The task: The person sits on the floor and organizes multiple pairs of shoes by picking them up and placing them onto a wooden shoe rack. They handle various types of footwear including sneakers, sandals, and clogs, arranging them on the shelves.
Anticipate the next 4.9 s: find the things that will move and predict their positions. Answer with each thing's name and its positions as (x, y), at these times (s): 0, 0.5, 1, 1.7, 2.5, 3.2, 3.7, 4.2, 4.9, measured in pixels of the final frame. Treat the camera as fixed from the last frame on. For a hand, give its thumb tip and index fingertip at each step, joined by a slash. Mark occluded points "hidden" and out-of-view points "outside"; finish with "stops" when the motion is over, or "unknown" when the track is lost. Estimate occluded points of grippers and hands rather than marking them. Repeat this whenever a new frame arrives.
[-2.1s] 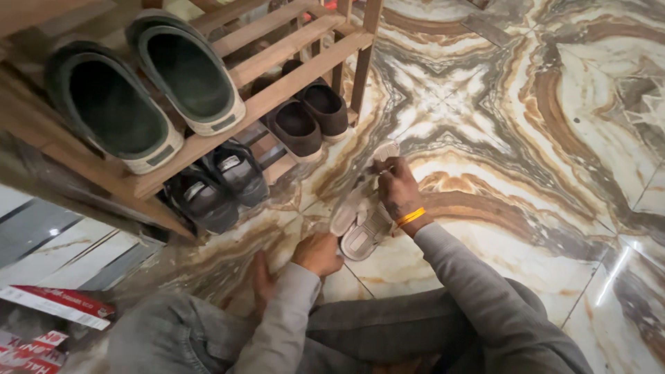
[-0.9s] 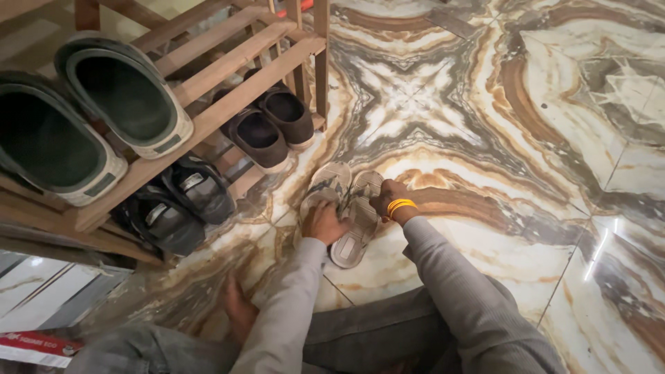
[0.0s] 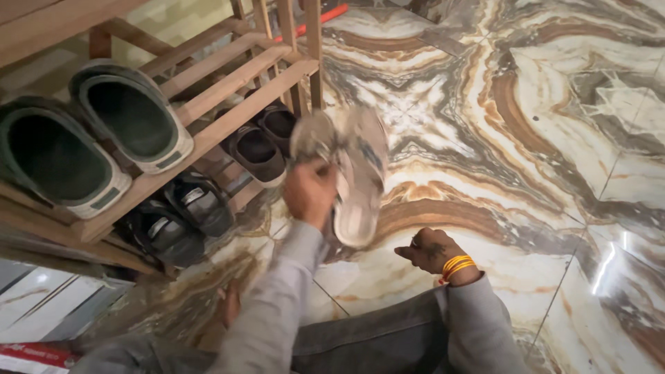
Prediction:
beige flip-flop: (361, 175) (290, 51) (252, 43) (266, 43) stops
beige flip-flop: (313, 161) (251, 46) (227, 69) stops
black lace-up shoe: (201, 203) (201, 203) (201, 203) (201, 203) (201, 203) (197, 209) (292, 237) (419, 195) (433, 192)
left hand: (335, 166)/(326, 165) (260, 27)/(229, 29) (228, 27)/(217, 34) (310, 311)/(307, 309) (286, 300)/(288, 299) (274, 299)/(277, 289) (270, 296)/(272, 290) (297, 252)/(282, 225) (292, 178)/(267, 152)
right hand: (396, 251)/(415, 259) (393, 253)/(411, 258) (387, 257)/(403, 256) (375, 271)/(390, 268) (323, 292)/(327, 281) (210, 239)/(217, 209) (337, 251)/(335, 243) (410, 227)/(428, 231) (359, 272)/(368, 257)

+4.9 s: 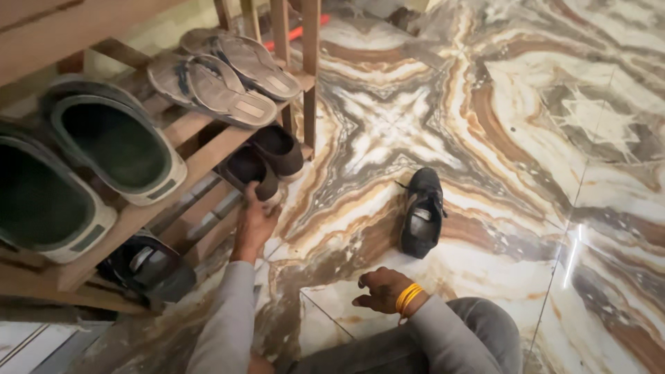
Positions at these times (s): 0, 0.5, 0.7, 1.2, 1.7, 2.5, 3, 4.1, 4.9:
black lace-up shoe: (149, 267) (149, 267) (149, 267) (149, 267) (130, 267) (309, 228) (538, 286) (551, 316) (551, 316)
brown loafer: (247, 171) (300, 204) (420, 205) (475, 247) stops
brown loafer: (277, 149) (277, 149) (277, 149) (277, 149) (277, 149) (277, 149) (277, 149) (327, 216) (576, 237)
left hand: (282, 207)/(254, 180) (346, 244)/(339, 240) (414, 273)/(407, 264) (423, 256)/(418, 241) (187, 255)/(151, 259) (333, 268)/(330, 262) (518, 303)/(514, 299) (338, 270)/(337, 254) (307, 298)/(300, 291)
right hand: (356, 303)/(363, 285) (347, 320)/(354, 304) (341, 329)/(348, 313) (338, 336)/(345, 319) (338, 337)/(345, 321) (337, 336)/(345, 322) (342, 343)/(351, 330) (348, 284)/(355, 241) (508, 226)/(528, 229)

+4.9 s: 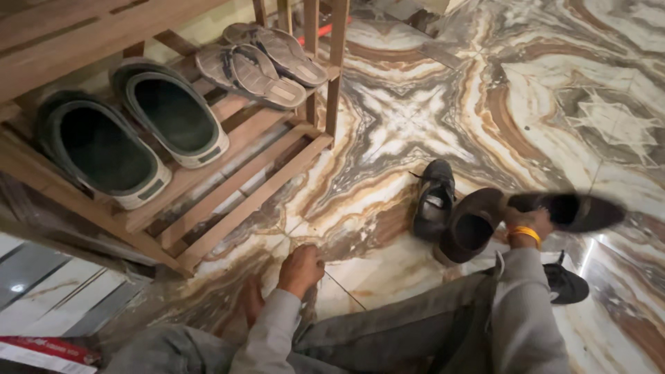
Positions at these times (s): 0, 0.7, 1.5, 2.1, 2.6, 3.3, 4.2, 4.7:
brown loafer: (564, 212) (554, 236) stops
green and white clog: (171, 112) (171, 112) (171, 118) (332, 203) (417, 186) (480, 148) stops
green and white clog: (104, 149) (104, 149) (104, 149) (104, 149) (104, 149) (82, 130) (242, 164) (413, 186)
left hand: (319, 263)/(313, 258) (219, 174)/(211, 164) (144, 110)/(128, 107) (320, 205)/(313, 176) (353, 233)/(344, 211) (139, 152)/(79, 126) (260, 200)/(243, 176) (349, 235)/(346, 213)
right hand: (503, 206)/(522, 209) (388, 242)/(386, 229) (380, 223)/(395, 205) (376, 232)/(384, 217) (439, 184)/(451, 189) (391, 230)/(391, 225) (372, 218)/(372, 213) (432, 180)/(446, 186)

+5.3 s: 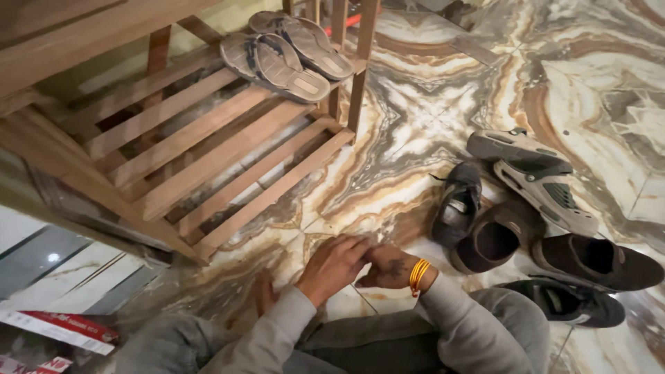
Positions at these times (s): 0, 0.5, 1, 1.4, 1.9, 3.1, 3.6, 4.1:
beige flip-flop: (306, 45) (306, 45) (306, 45) (306, 45) (306, 45) (351, 139) (380, 227) (583, 140)
beige flip-flop: (273, 66) (273, 66) (273, 66) (273, 66) (274, 62) (295, 131) (338, 239) (531, 180)
left hand: (363, 260)/(369, 239) (328, 246)/(324, 244) (281, 239)/(280, 240) (291, 242)/(281, 242) (310, 86)/(301, 68) (328, 163)/(328, 148) (359, 252)/(369, 236) (329, 230)/(338, 217)
right hand: (365, 283)/(362, 266) (373, 278)/(364, 244) (390, 257)/(390, 238) (391, 254)/(391, 237) (393, 252)/(392, 236) (403, 224)/(406, 210) (382, 233)/(375, 224) (568, 185)/(568, 190)

